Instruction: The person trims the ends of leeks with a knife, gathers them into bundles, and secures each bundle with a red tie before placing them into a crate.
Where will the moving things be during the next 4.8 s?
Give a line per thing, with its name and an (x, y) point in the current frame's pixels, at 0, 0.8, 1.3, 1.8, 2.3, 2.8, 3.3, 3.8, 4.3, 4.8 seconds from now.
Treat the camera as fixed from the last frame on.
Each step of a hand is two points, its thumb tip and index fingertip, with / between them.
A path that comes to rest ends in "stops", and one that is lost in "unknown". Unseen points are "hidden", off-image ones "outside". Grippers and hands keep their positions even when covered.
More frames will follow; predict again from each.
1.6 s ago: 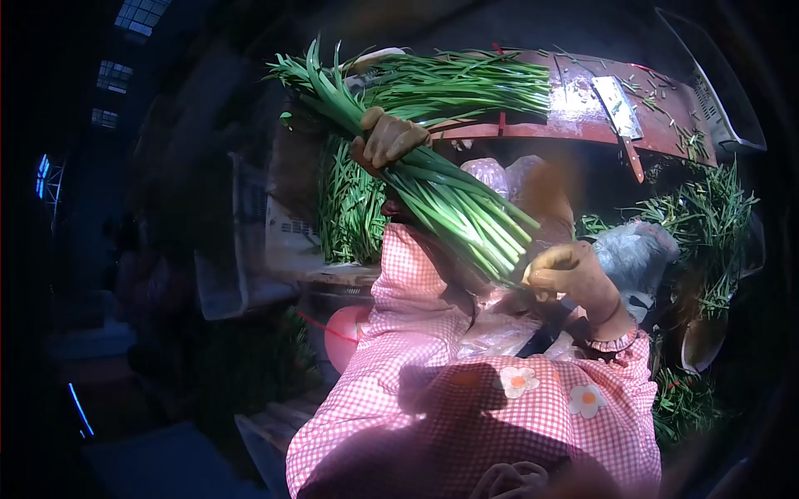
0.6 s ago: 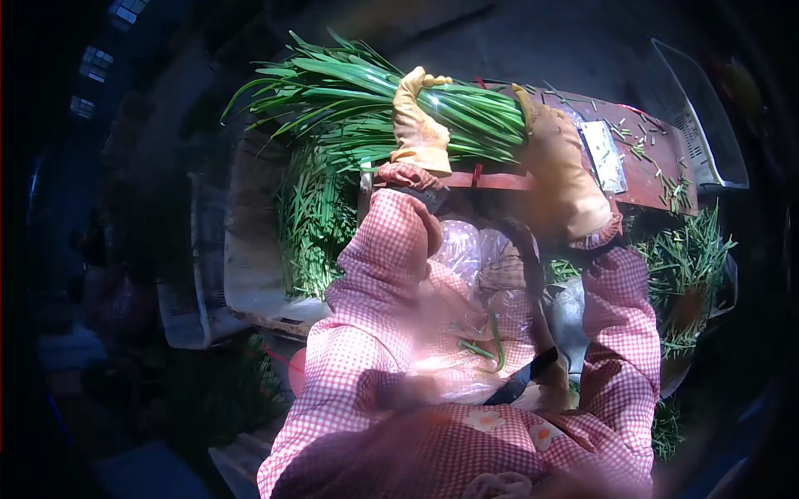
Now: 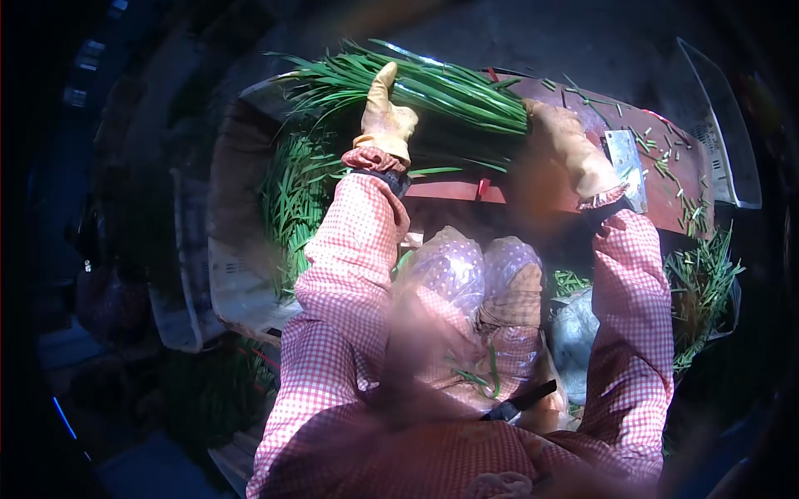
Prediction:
bunch of green leeks: (412, 92) (442, 116) (445, 111) (418, 110) (418, 115) (408, 112) (386, 114) (405, 120) (428, 119) (411, 114)
left hand: (383, 76)/(392, 79) (457, 176)/(491, 106) (464, 155)/(491, 106) (468, 138)/(485, 113) (474, 139)/(492, 111) (479, 140)/(484, 110) (491, 144)/(488, 128) (484, 143)/(487, 112) (474, 135)/(487, 107) (473, 126)/(488, 92)
right hand: (531, 127)/(527, 108) (553, 126)/(558, 106) (562, 102)/(560, 86) (518, 76)/(514, 72) (596, 100)/(596, 98) (563, 153)/(557, 138) (426, 103)/(428, 100) (522, 91)/(536, 112) (590, 178)/(589, 152) (508, 102)/(511, 98)

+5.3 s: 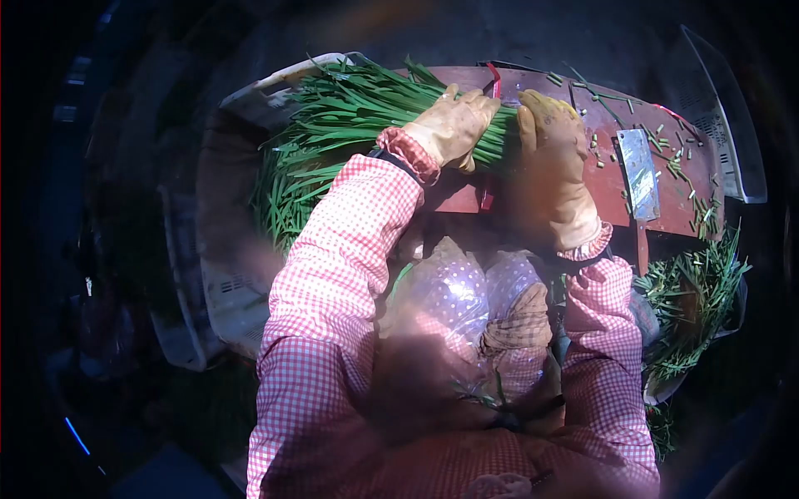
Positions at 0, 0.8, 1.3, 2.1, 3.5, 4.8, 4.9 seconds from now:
bunch of green leeks: (393, 122) (439, 132) (441, 134) (418, 127) (412, 136) stops
red tie strip: (487, 198) (513, 176) (513, 190) (501, 132) (500, 146) hidden hidden
left hand: (464, 158)/(494, 100) (478, 169)/(489, 116) (479, 166)/(491, 112) (501, 104)/(495, 97) (491, 110)/(486, 109) (488, 98)/(492, 96) (489, 100)/(491, 99)
right hand: (516, 115)/(520, 113) (513, 188)/(505, 187) (521, 199)/(520, 192) (500, 120)/(501, 106) (493, 75)/(498, 69) (501, 164)/(496, 134) (500, 171)/(492, 139)

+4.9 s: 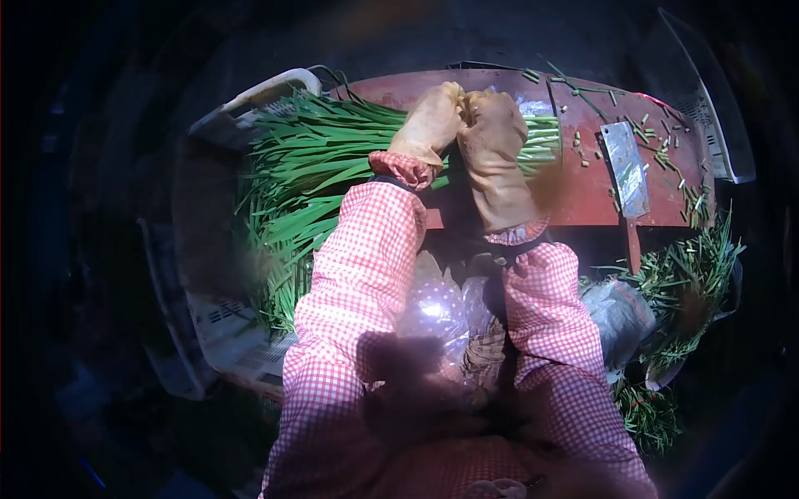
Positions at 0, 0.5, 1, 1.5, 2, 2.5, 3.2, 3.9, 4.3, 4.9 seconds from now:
bunch of green leeks: (385, 140) (385, 140) (385, 140) (385, 140) (385, 140) (385, 140) (391, 149) (361, 167) (362, 156) (366, 168)
red tie strip: hidden hidden (464, 116) hidden hidden hidden (473, 135) (468, 135) (464, 135) (472, 173)
left hand: (456, 105)/(459, 104) (468, 111)/(461, 112) (464, 101)/(454, 102) (458, 118)/(464, 115) (463, 122)/(461, 113) (489, 143)/(487, 131) (515, 151)/(512, 136) (481, 155)/(478, 152) (439, 104)/(436, 100) (468, 144)/(457, 142)
right hand: (472, 183)/(460, 150) (471, 131)/(466, 118) (466, 148)/(463, 136) (466, 145)/(457, 129) (457, 152)/(453, 147) (457, 215)/(451, 184) (542, 132)/(527, 122) (458, 121)/(464, 116) (469, 162)/(469, 162) (464, 125)/(462, 116)

